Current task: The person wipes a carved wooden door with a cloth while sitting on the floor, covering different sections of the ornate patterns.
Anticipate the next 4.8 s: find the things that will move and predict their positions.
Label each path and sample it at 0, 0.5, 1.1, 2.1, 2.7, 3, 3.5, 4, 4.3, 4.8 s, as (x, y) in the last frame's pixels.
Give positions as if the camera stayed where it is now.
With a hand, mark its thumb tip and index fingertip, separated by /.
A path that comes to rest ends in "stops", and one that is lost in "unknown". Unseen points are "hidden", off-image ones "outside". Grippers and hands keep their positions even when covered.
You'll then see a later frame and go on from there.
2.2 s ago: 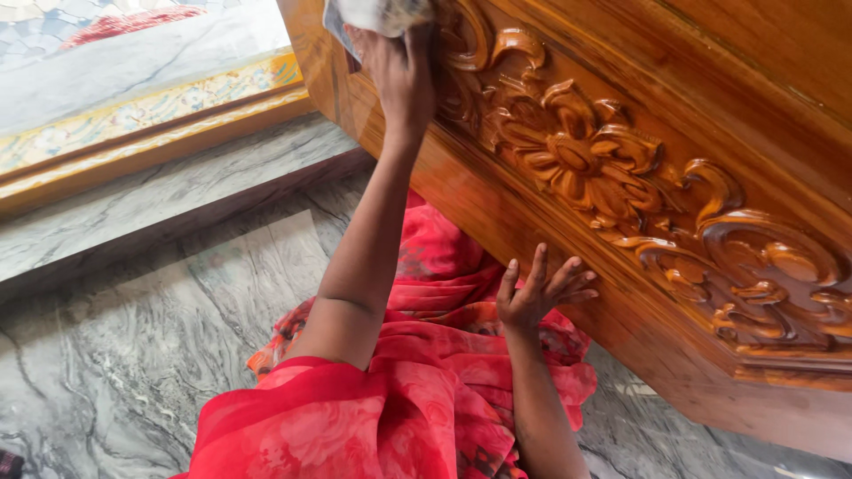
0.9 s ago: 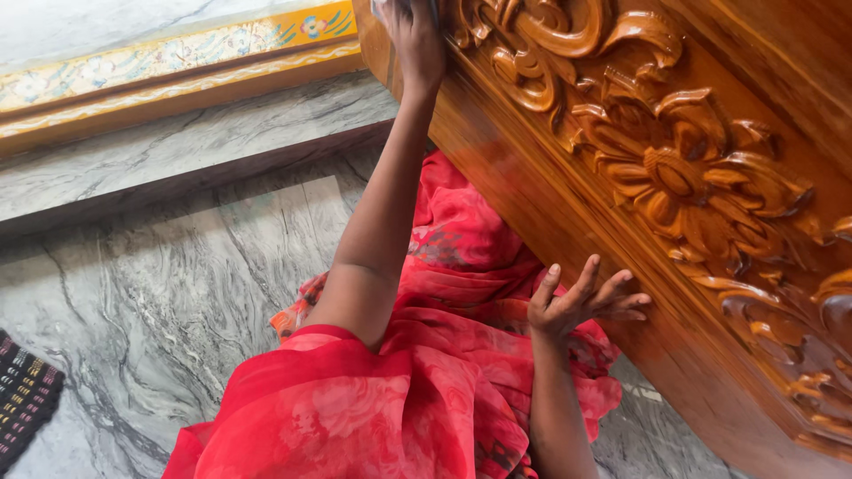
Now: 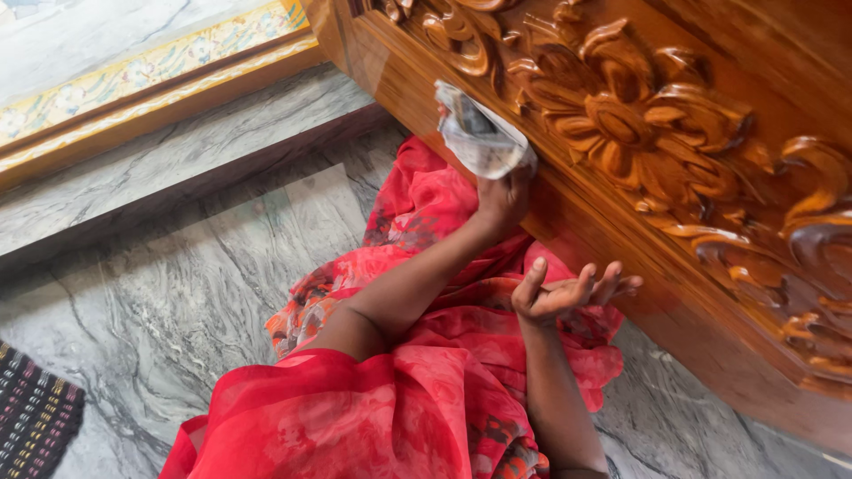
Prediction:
grey-blue wiping cloth: (482, 133) (578, 217) (628, 265) (669, 281) (760, 359) (771, 367) (847, 363) (732, 328) (530, 195) (796, 358)
left hand: (524, 165)/(529, 155) (578, 242)/(601, 221) (536, 210)/(542, 175) (518, 204)/(523, 167) (526, 209)/(534, 166) (529, 213)/(527, 171) (518, 201)/(512, 170) (521, 224)/(513, 186) (516, 238)/(512, 187) (580, 294)/(587, 243)
right hand: (544, 260)/(591, 262) (529, 253)/(560, 232) (640, 287)/(686, 293) (624, 263)/(675, 273) (728, 346)/(758, 370) (738, 350)/(770, 374) (773, 338)/outside (666, 291)/(724, 327) (516, 212)/(528, 191) (755, 344)/(773, 363)

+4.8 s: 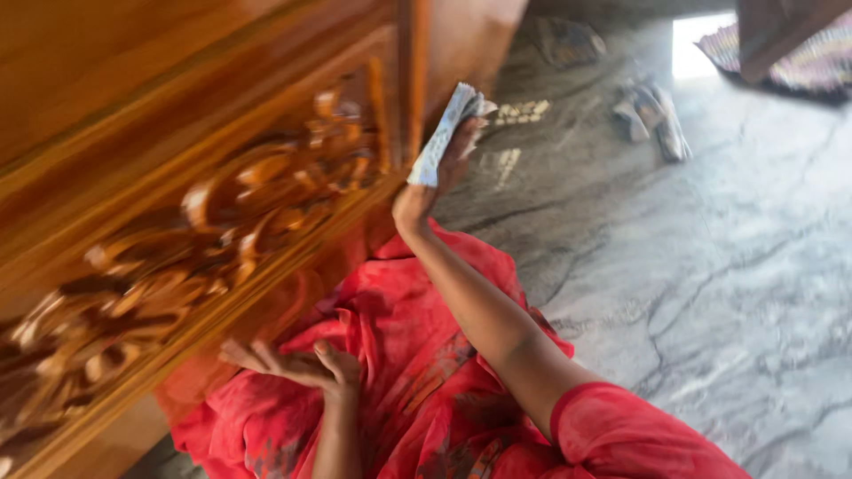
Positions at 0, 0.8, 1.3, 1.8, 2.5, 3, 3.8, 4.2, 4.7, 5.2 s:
grey-blue wiping cloth: (449, 130) (384, 147) (400, 193) (472, 174) (308, 289) (470, 121) (451, 128) (366, 180) (256, 250) (360, 168)
left hand: (325, 339)/(277, 327) outside outside outside (268, 341)/(201, 359) (254, 334)/(189, 366) (249, 340)/(176, 358) (249, 338)/(175, 358) (268, 327)/(201, 343) (271, 329)/(214, 347)
right hand: (430, 161)/(457, 142) (400, 207)/(439, 183) (372, 231)/(412, 192) (468, 172)/(490, 163) (296, 317)/(305, 280) (441, 156)/(445, 141) (421, 171)/(461, 133) (340, 225)/(375, 179) (262, 270)/(274, 220) (343, 208)/(385, 153)

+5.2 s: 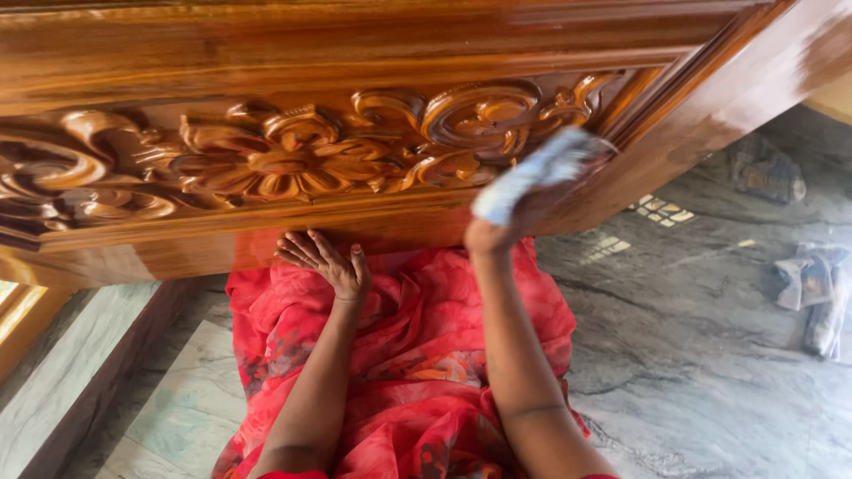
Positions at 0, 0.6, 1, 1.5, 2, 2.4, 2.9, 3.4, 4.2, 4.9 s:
grey-blue wiping cloth: (543, 170) (553, 158) (395, 143) (102, 162) (133, 247) (247, 234) (503, 178) (435, 144) (786, 33) (620, 211)
left hand: (355, 247)/(309, 232) (354, 236)/(314, 223) (359, 243)/(323, 228) (293, 258)/(245, 244) (227, 299)/(195, 287) (305, 274)/(256, 263) (338, 249)/(299, 232) (350, 243)/(314, 228) (347, 246)/(303, 232) (339, 256)/(289, 246)
right hand: (503, 193)/(575, 171) (543, 148)/(613, 133) (360, 173)/(393, 113) (109, 226)/(24, 198) (154, 292)/(87, 293) (247, 261)/(190, 260) (473, 214)/(443, 203) (385, 160)/(336, 137) outside (638, 212)/(664, 212)

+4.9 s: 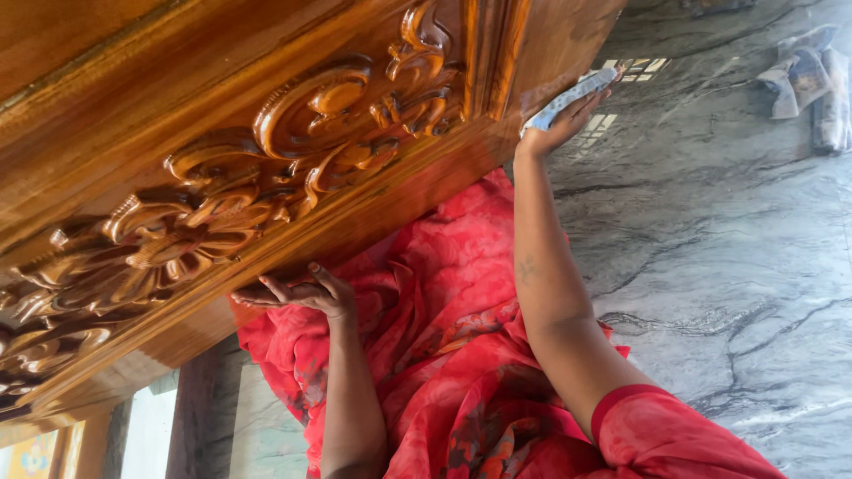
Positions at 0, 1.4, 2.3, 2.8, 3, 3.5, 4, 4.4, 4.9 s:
grey-blue wiping cloth: (570, 98) (398, 203) (147, 287) (296, 210) (204, 268) (88, 336) (210, 267) (339, 179) (224, 272)
left hand: (313, 264)/(260, 276) (392, 269)/(353, 233) (239, 294)/(164, 286) (308, 190)/(273, 186) (208, 246)/(149, 259) (70, 336)/(18, 364) (211, 245)/(127, 299) (359, 159)/(327, 146) (217, 262)/(146, 295)
right hand: (587, 92)/(614, 79) (423, 204)/(435, 149) (369, 133)/(398, 68) (389, 140)/(409, 83) (425, 117)/(451, 69) (467, 90)/(484, 51) (390, 140)/(409, 90) (355, 152)/(370, 102) (429, 107)/(442, 65)

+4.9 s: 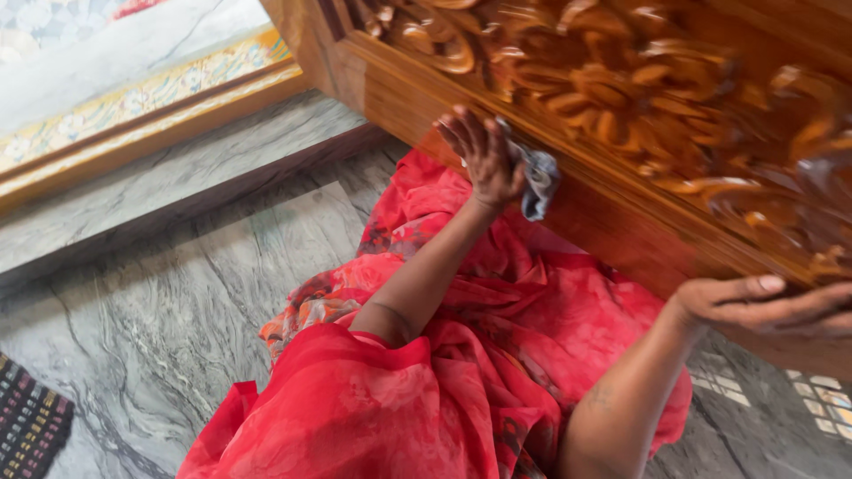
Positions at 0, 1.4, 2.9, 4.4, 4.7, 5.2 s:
grey-blue wiping cloth: (530, 173) (591, 257) (621, 201) (549, 147) (623, 236) (455, 135)
left hand: (527, 159)/(490, 119) (607, 318)/(633, 280) (652, 231)/(686, 211) (585, 180)/(558, 136) (628, 274)/(663, 247) (498, 132)/(480, 115)
right hand: (780, 289)/(847, 291) (738, 297)/(819, 305) (741, 267)/(827, 290) (700, 235)/(773, 229) (696, 230)/(780, 235) (697, 242)/(764, 233)

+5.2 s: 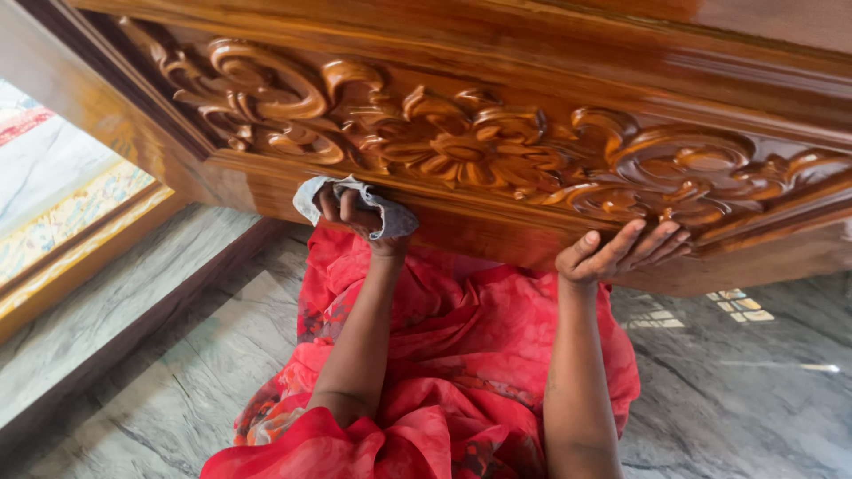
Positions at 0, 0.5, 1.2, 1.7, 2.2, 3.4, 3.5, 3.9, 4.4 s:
grey-blue wiping cloth: (354, 206) (526, 239) (367, 206) (508, 232) (516, 227) (528, 237) (586, 249) (539, 236) (626, 255)
left hand: (394, 188)/(370, 181) (561, 272)/(573, 244) (412, 196)/(373, 188) (535, 262)/(553, 244) (505, 249)/(510, 226) (471, 248)/(466, 210) (472, 245)/(466, 209) (468, 234)/(464, 209) (465, 228)/(462, 206)
right hand: (596, 239)/(642, 221) (589, 248)/(638, 228) (600, 239)/(646, 223) (598, 246)/(639, 229) (541, 239)/(546, 228) (496, 245)/(515, 229) (563, 241)/(604, 238) (501, 236)/(544, 239) (609, 253)/(631, 255)

